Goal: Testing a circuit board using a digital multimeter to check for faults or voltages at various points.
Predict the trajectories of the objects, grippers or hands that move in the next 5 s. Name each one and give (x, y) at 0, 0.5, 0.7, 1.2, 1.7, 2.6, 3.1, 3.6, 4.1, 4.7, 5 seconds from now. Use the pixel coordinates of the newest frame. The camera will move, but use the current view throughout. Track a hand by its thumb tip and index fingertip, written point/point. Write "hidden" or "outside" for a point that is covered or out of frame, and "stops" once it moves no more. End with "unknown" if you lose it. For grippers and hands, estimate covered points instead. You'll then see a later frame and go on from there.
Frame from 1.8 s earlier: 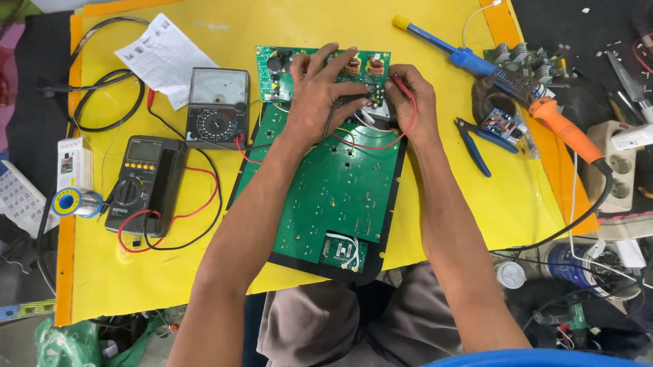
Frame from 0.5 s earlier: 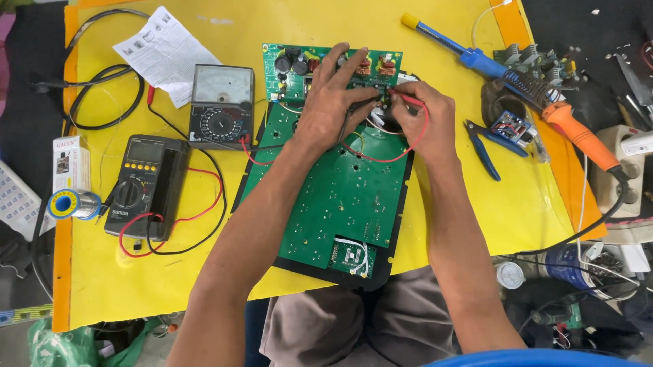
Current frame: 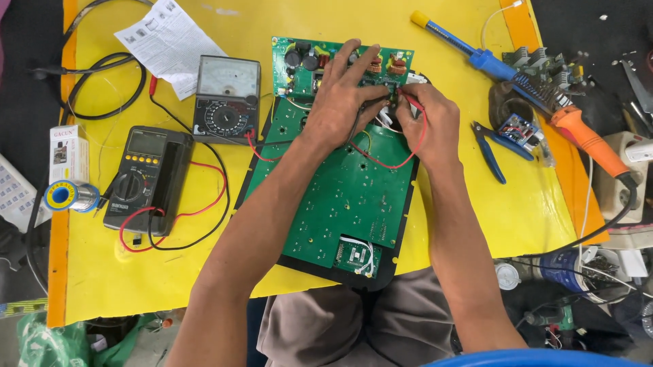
narrow green circuit board with coils: (342, 71) (341, 73) (343, 71) (348, 71) (354, 71) (346, 124) (342, 129) (345, 135) (346, 139) stops
red multimeter probe: (410, 99) (415, 99) (461, 83) (424, 91) (433, 92) (444, 123) (437, 124) (440, 127) (456, 137) (429, 144) (428, 144)
black multimeter probe: (371, 102) (371, 102) (368, 101) (339, 57) (277, 36) (305, 127) (368, 98) (376, 117) (372, 124) (373, 132) (372, 132)
left hand: (384, 103)/(386, 95) (385, 103)/(386, 93) (385, 99)/(384, 91) (357, 56)/(356, 37) (283, 22)/(290, 21) (327, 119)/(333, 109) (387, 99)/(388, 90) (393, 115)/(392, 104) (388, 126)/(393, 110) (391, 130)/(400, 121) (390, 130)/(398, 119)
right hand: (403, 101)/(400, 95) (406, 100)/(400, 94) (449, 79)/(440, 66) (400, 91)/(401, 79) (408, 88)/(414, 75) (412, 139)/(422, 114) (408, 142)/(421, 110) (411, 142)/(423, 111) (450, 137)/(469, 106) (418, 138)/(422, 123) (416, 136)/(419, 123)

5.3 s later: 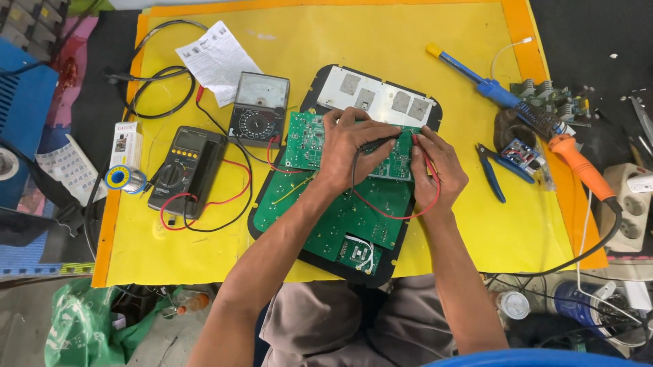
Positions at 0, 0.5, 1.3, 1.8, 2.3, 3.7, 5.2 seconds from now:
red multimeter probe: (423, 154) (423, 154) (442, 164) stops
left hand: (394, 141)/(400, 133) (394, 140)/(400, 132) (391, 156)/(399, 149) (391, 155)/(399, 147) stops
right hand: (414, 147)/(418, 136) (413, 147)/(416, 136) (429, 154)/(425, 152) (425, 155)/(422, 153) stops

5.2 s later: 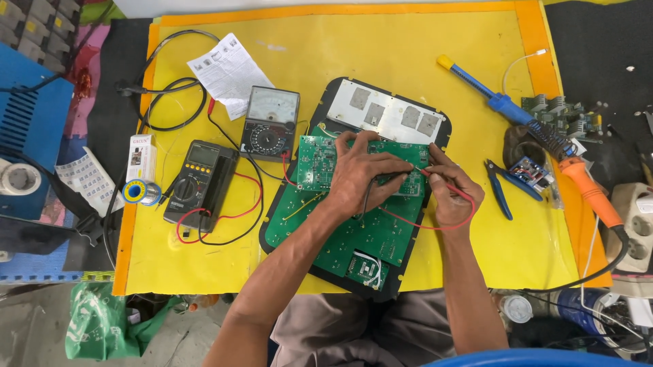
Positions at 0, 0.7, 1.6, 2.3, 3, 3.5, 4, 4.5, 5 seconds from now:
black multimeter probe: (391, 174) (389, 176) (375, 170) (377, 171) (380, 171) (378, 169) (378, 171) (372, 168) (370, 171)
left hand: (404, 176)/(410, 169) (403, 177)/(410, 170) (392, 176)/(398, 171) (393, 175)/(399, 172) (393, 175)/(400, 171) (392, 176)/(400, 171) (393, 176)/(402, 172) (390, 171)/(396, 168) (389, 173)/(396, 169)
right hand: (430, 175)/(427, 172) (429, 175)/(425, 172) (432, 175)/(427, 170) (425, 176)/(424, 170) (425, 175)/(423, 169) (444, 174)/(437, 172) (439, 176)/(434, 174) stops

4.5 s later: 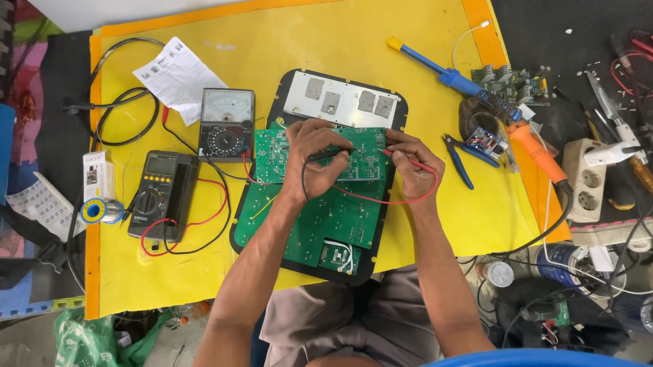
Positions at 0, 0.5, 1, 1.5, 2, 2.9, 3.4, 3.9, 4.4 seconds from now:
red multimeter probe: (407, 160) (407, 161) (405, 163) (388, 166) (379, 166) (378, 167) (378, 167) (406, 155) (405, 152)
left hand: (345, 154)/(349, 151) (342, 156)/(348, 151) (344, 158)/(349, 156) (338, 164)/(342, 164) (334, 164)/(338, 164) (336, 159)/(341, 160) (337, 161)/(341, 160) (338, 162)/(340, 162) (346, 161)/(354, 157)
right hand: (393, 153)/(390, 152) (394, 153)/(390, 153) (394, 155)/(388, 151) (377, 162)/(373, 155) (368, 162)/(365, 156) (365, 161)/(362, 154) (366, 161)/(363, 154) (400, 147)/(395, 140) (384, 151)/(392, 131)

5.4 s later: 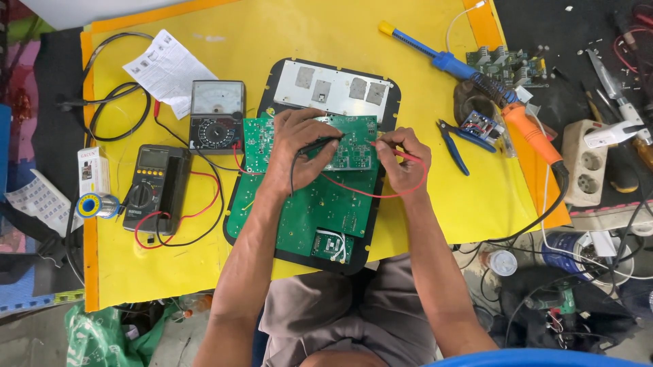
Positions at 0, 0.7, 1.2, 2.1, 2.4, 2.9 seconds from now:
red multimeter probe: (395, 152) (410, 132) (404, 145) (402, 142) (403, 142) (398, 137)
black multimeter probe: (317, 143) (319, 142) (331, 154) (332, 153) (333, 152) (327, 144)
left hand: (336, 142)/(340, 137) (337, 140)/(342, 131) (353, 156)/(357, 139) (353, 154)/(357, 139) (352, 152)/(357, 137) (346, 144)/(350, 132)
right hand: (383, 143)/(382, 146) (402, 132)/(404, 106) (391, 139)/(387, 135) (390, 135)/(387, 134) (390, 135)/(387, 134) (388, 132)/(381, 119)

